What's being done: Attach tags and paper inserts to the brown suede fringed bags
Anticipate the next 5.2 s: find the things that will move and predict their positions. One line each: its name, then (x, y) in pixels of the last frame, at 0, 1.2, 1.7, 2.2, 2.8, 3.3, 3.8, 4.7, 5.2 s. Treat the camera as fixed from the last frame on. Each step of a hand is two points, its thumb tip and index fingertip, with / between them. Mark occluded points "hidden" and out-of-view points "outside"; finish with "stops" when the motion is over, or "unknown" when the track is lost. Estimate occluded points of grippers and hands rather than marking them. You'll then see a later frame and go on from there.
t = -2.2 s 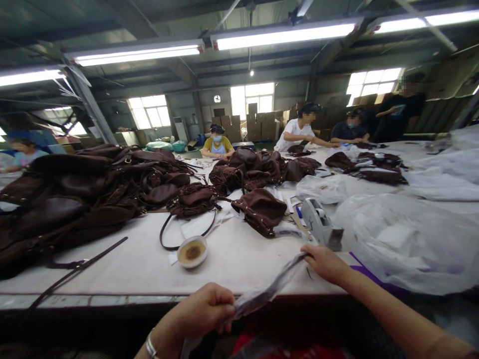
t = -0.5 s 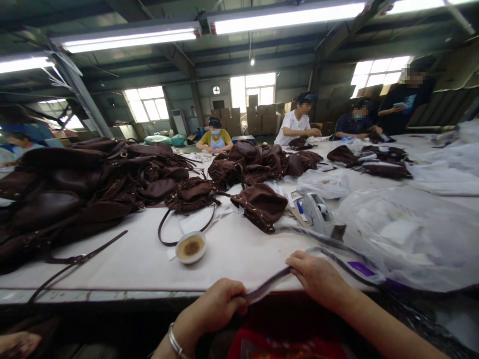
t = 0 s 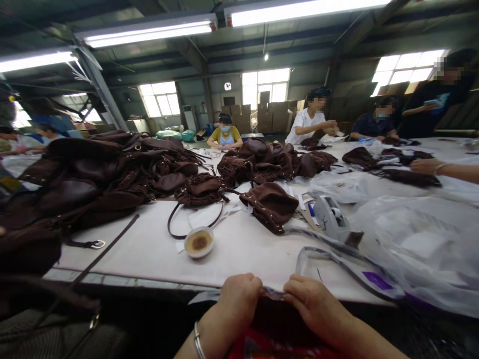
plastic-wrapped bag strap: (272, 293) (271, 293) (263, 283) (266, 260) (263, 279) (246, 251) (242, 252) (244, 253) (249, 257)
left hand: (258, 292)/(258, 297) (250, 293)/(242, 288) unknown
right hand: (287, 292)/(290, 305) (304, 290)/(305, 299) (329, 275)/(326, 279) (321, 281)/(295, 255) (279, 292)/(275, 291) (255, 255)/(253, 252) (251, 251)/(243, 249) (252, 253)/(251, 256) (251, 256)/(251, 260)

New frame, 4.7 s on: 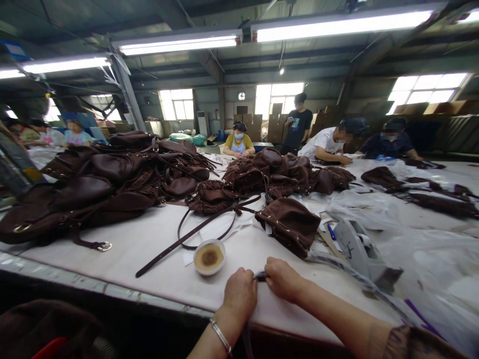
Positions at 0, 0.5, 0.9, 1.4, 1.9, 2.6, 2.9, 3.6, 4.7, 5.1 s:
plastic-wrapped bag strap: (260, 276) (266, 282) (268, 284) (268, 284) (275, 288) (273, 288) (274, 285) (279, 290) stops
left hand: (253, 280)/(252, 284) (268, 290)/(264, 287) (270, 291)/(269, 293) (267, 296)/(265, 296) (274, 291)/(272, 295) (272, 296)/(271, 295) (270, 291)/(268, 291) (276, 296)/(274, 294) (274, 296)/(270, 289) (282, 295)/(275, 293)
right hand: (270, 278)/(268, 282) (269, 282)/(268, 286) (275, 288)/(272, 287) (273, 285)/(274, 291) (279, 294)/(277, 288) (281, 288)/(277, 289) (281, 289)/(282, 289) (286, 295)/(283, 292) (288, 297)/(287, 291) (286, 304)/(283, 306)

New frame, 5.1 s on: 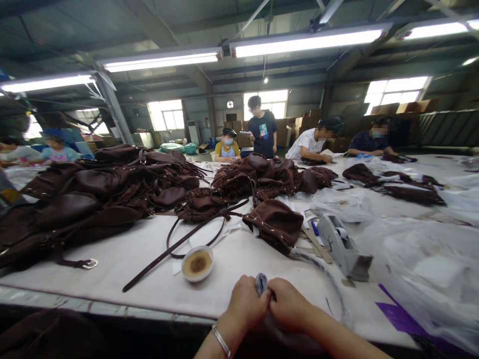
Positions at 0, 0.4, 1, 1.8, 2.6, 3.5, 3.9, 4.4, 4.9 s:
plastic-wrapped bag strap: (262, 285) (271, 291) (262, 283) (266, 288) (275, 300) (273, 296) (274, 281) (276, 276) (283, 269)
left hand: (265, 293)/(260, 292) (265, 300)/(269, 292) (268, 288)/(259, 288) (260, 292)/(260, 293) (272, 292)/(275, 282) (272, 291)/(270, 292) (271, 272)/(276, 278) (269, 276)/(275, 273) unknown
right hand: (270, 301)/(267, 304) (281, 298)/(274, 291) (272, 299)/(270, 298) (271, 293)/(273, 289) (280, 290)/(278, 291) (279, 293)/(278, 291) (283, 276)/(283, 281) (282, 271)/(281, 281) (285, 266)/(286, 276)

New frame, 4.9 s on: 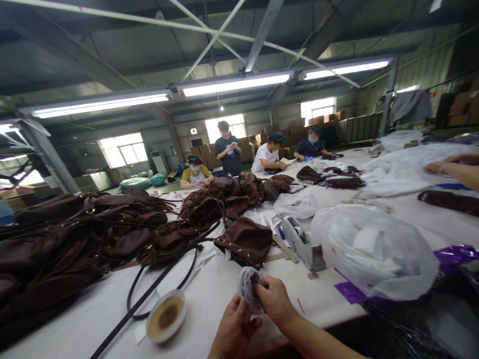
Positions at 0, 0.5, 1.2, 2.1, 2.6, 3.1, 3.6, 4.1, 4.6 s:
plastic-wrapped bag strap: (251, 287) (254, 277) (234, 282) (239, 284) stops
brown cardboard strip: hidden hidden (269, 273) (288, 282) (285, 281) (293, 294) stops
right hand: (253, 283)/(256, 293) (253, 284)/(252, 290) (278, 273)/(278, 273) (293, 281)/(294, 288) (294, 278)/(290, 279) (293, 274)/(293, 276) (291, 289)/(292, 293) (291, 286)/(292, 292) (290, 283)/(291, 291)

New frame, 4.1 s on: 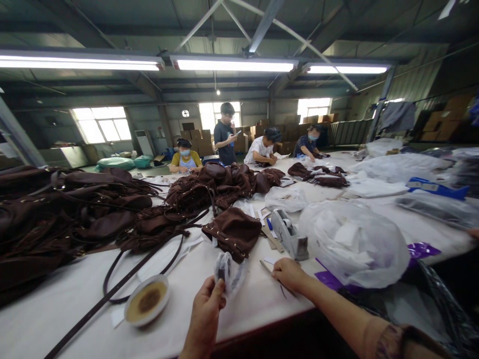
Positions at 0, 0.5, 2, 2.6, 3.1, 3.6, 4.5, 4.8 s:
plastic-wrapped bag strap: (227, 271) (227, 271) (228, 273) (226, 264) (238, 268) (246, 275) (251, 274) (247, 275)
brown cardboard strip: (277, 279) (259, 273) stops
brown cardboard strip: hidden hidden hidden (249, 269) (250, 277) (262, 278) (244, 272) (263, 297)
left hand: (223, 280)/(226, 282) (224, 280)/(226, 282) (225, 279)/(228, 279) (224, 271)/(226, 270) (238, 277)/(239, 280) (242, 289)/(247, 285) (250, 288)/(250, 290) (250, 286)/(247, 294)

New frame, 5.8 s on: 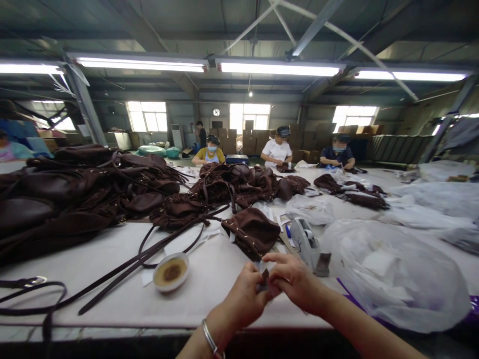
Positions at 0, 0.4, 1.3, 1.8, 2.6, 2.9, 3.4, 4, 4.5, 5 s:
plastic-wrapped bag strap: (266, 276) (265, 296) (266, 298) (274, 306) (267, 295) (267, 296) (273, 294) (278, 286) hidden hidden
brown cardboard strip: (264, 278) (268, 284) (264, 299) (271, 306) (265, 298) (266, 298) (272, 297) (275, 288) hidden hidden
left hand: (279, 293)/(276, 294) (274, 302)/(271, 298) (281, 307)/(272, 307) (278, 314)/(276, 312) (280, 307)/(273, 309) (275, 308)/(274, 291) (275, 299)/(280, 292) (270, 293)/(275, 290) unknown
right hand: (276, 280)/(275, 291) (271, 285)/(269, 292) (276, 304)/(275, 308) (280, 300)/(281, 305) (281, 307)/(270, 299) (281, 301)/(270, 295) (283, 297)/(274, 295) (325, 240)/(321, 241) (321, 243)/(325, 248) (327, 265)/(330, 269)

